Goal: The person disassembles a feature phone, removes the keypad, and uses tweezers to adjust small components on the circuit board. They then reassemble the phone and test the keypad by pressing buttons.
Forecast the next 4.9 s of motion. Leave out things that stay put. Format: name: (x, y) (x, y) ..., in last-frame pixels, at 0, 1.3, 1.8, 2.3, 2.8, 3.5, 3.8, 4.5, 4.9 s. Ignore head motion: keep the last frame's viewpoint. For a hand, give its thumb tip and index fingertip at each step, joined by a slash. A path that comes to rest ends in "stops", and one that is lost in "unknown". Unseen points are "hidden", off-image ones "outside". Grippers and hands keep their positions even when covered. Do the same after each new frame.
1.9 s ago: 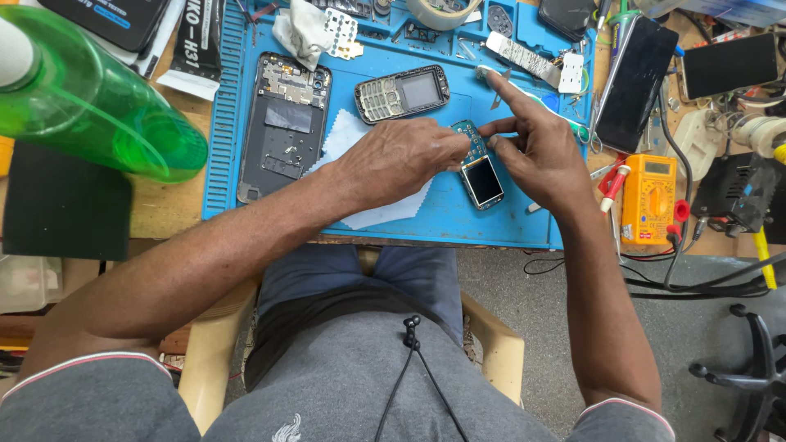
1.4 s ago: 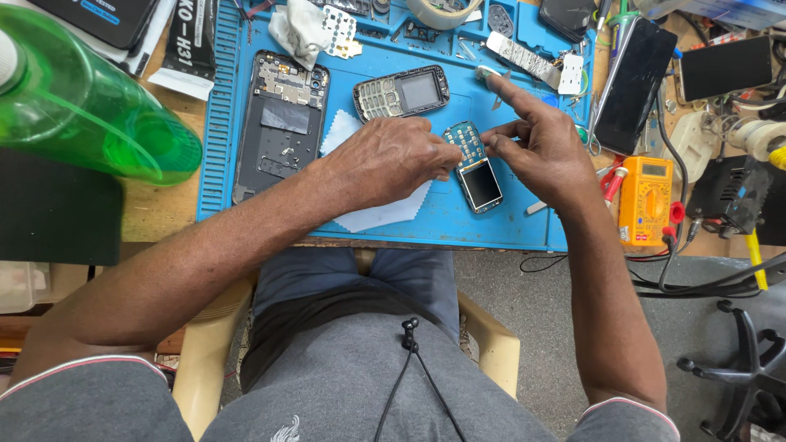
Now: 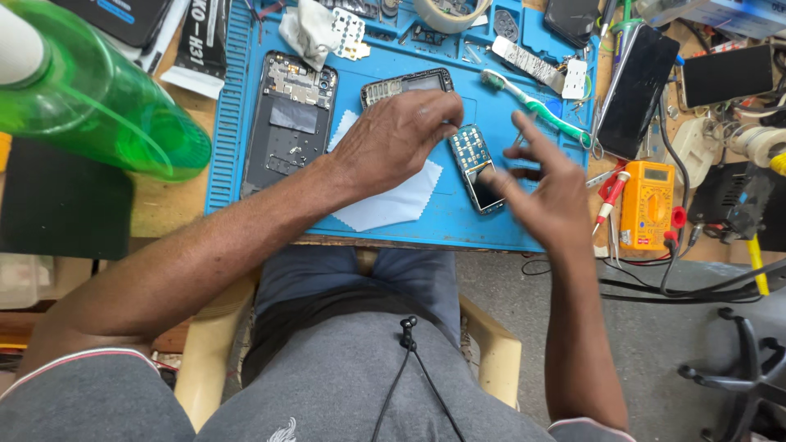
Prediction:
feature phone circuit board with screen: (476, 169) (469, 176) (472, 172) (489, 170) (495, 164) (505, 155) (503, 172) (490, 180) (502, 197)
left hand: (458, 137)/(451, 127) (464, 157)/(461, 119) (467, 159)/(459, 120) (473, 154)/(468, 113) (491, 142)/(482, 103) (494, 149)/(500, 106) (481, 147)/(476, 112) (468, 145)/(467, 121) (511, 146)/(517, 152)
right hand: (487, 172)/(522, 109) (488, 168)/(501, 86) (487, 169)/(485, 91) (493, 164)/(516, 92) (497, 143)/(512, 78) (488, 152)/(536, 81) (508, 147)/(528, 78) (535, 153)/(572, 87) (548, 197)/(617, 110)

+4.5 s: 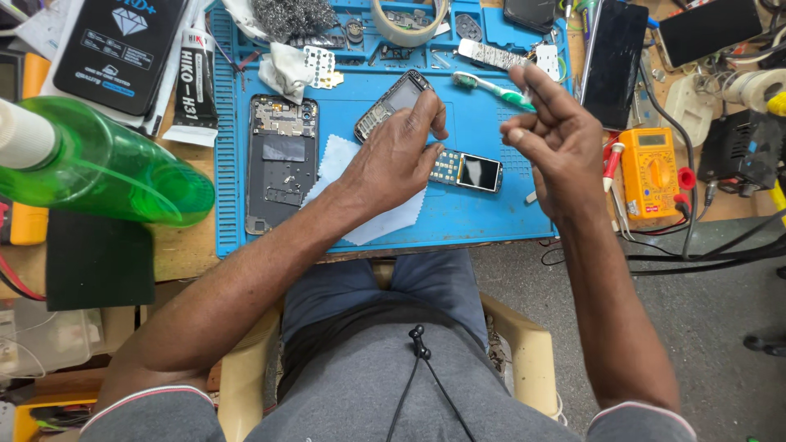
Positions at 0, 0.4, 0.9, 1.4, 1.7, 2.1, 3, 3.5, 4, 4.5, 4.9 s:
feature phone circuit board with screen: (464, 169) (469, 181) (469, 181) (469, 181) (469, 181) (469, 181) (469, 181) (469, 181) (458, 160) (454, 171) (447, 176)
left hand: (443, 144)/(435, 122) (473, 134)/(485, 139) (437, 127)/(441, 136) (374, 130)/(430, 133) (370, 137)/(428, 136) (335, 143)/(417, 138) (403, 172)/(401, 144) (352, 220)/(354, 208) (236, 291)/(253, 292) (249, 297)/(252, 294) (255, 296)/(267, 297)
right hand: (508, 136)/(528, 68) (521, 173)/(561, 78) (510, 183)/(547, 115) (480, 151)/(487, 120) (439, 140)/(445, 138) (429, 165)/(436, 167) (403, 182)/(407, 166) (380, 258)/(367, 211) (473, 196)/(481, 142) (466, 202)/(459, 153) (427, 224)/(425, 178)

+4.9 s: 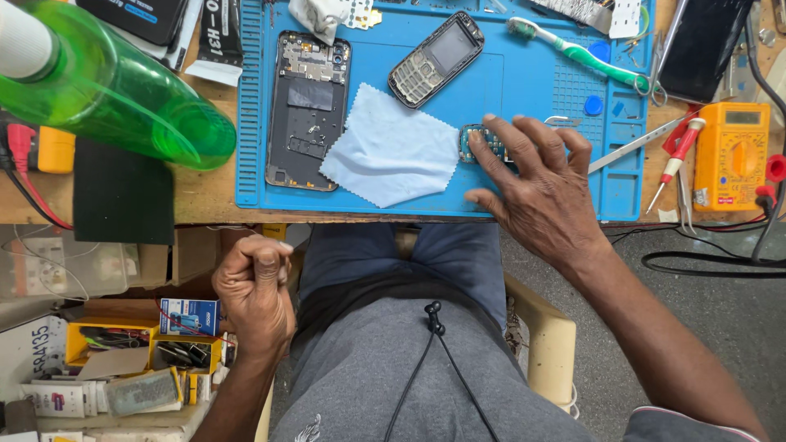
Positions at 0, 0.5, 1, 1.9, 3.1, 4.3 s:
feature phone circuit board with screen: (501, 145) (508, 147) (507, 148) (511, 152) (497, 162) (477, 172)
small scalpel blade: (561, 120) (561, 120) (561, 120) hidden (576, 110) (551, 161)
left hand: (271, 254)/(283, 255) (287, 252)/(287, 242) (237, 255)/(235, 255) (243, 242)/(246, 237) (444, 273)/(443, 195) (474, 201)/(500, 159)
right hand: (467, 198)/(475, 144) (494, 179)/(474, 165) (568, 166)/(580, 150) (528, 182)/(536, 126) (586, 116)/(576, 107) (557, 171)/(561, 159)

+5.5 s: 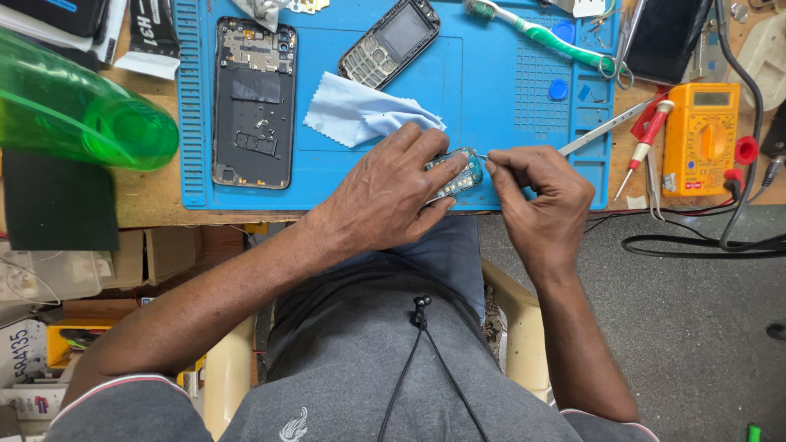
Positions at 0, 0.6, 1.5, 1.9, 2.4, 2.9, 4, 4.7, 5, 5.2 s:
left hand: (448, 204)/(463, 155) (449, 207)/(461, 155) (448, 206)/(457, 160) (446, 206)/(457, 159) (445, 203)/(453, 155) (442, 200)/(454, 148) (434, 196)/(460, 162) stops
right hand: (495, 164)/(496, 152) (484, 160)/(481, 147) (481, 158)/(478, 146) (478, 159)/(476, 149) (478, 159)/(474, 149) (481, 164)/(478, 152) (485, 166)/(489, 160) stops

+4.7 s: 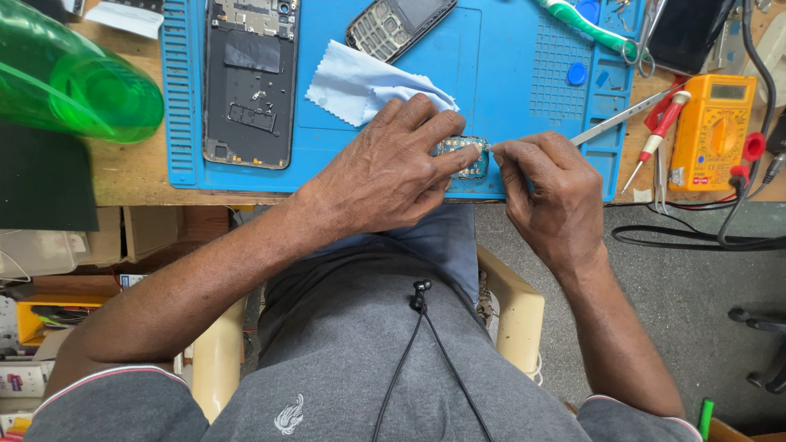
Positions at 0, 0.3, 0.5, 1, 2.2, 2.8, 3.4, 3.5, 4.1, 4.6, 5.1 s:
small scalpel blade: (488, 147) (488, 147) (488, 146) (517, 141) (492, 136) (493, 132) (487, 135) (487, 134) (488, 132) (543, 74) (543, 74)
left hand: (442, 184)/(471, 150) (442, 182)/(473, 150) (443, 181)/(472, 149) (442, 180)/(474, 148) (445, 176)/(478, 144) (442, 178)/(473, 140) (438, 177)/(472, 142) (438, 178)/(471, 142) (439, 176)/(472, 139) (436, 175)/(473, 139) (441, 173)/(479, 132)
right hand: (497, 156)/(502, 149) (501, 158)/(500, 147) (501, 161)/(500, 149) (525, 148)/(526, 140) (506, 131)/(501, 128) (506, 137)/(504, 123) (496, 135)/(494, 126) (496, 134)/(493, 125) (496, 133)/(493, 124) (523, 118)/(515, 108) (509, 129)/(509, 122)

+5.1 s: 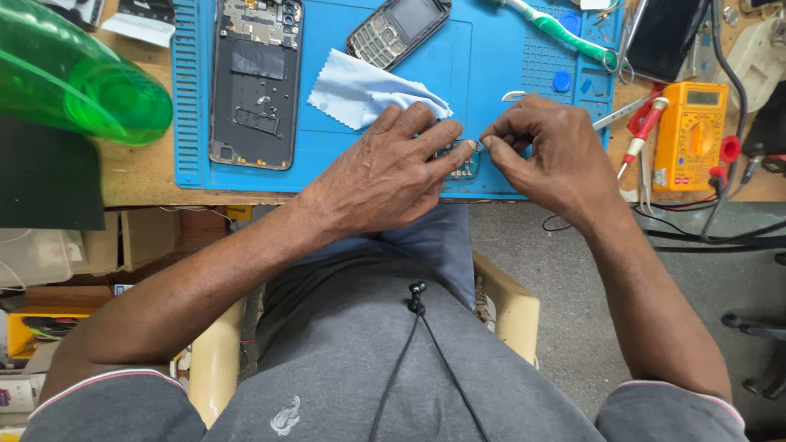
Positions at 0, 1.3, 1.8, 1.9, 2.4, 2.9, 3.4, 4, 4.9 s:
feature phone circuit board with screen: (440, 161) (489, 138) (476, 131) (472, 127) (464, 147) (457, 155) stops
long steel tweezers: (617, 114) (632, 175) (643, 172) (636, 166) (625, 138) (601, 109) (594, 107) stops
left hand: (432, 185)/(466, 144) (497, 170)/(518, 148) (470, 139)/(489, 99) (461, 148)/(487, 93) (466, 175)/(489, 134) (460, 183)/(481, 145) stops
right hand: (494, 140)/(494, 133) (608, 177)/(625, 162) (610, 157)/(623, 148) (600, 156)/(614, 145) (571, 130)/(571, 123) (544, 117)/(557, 107) (536, 117)/(551, 107) (530, 120)/(547, 107) (529, 119)/(546, 103)

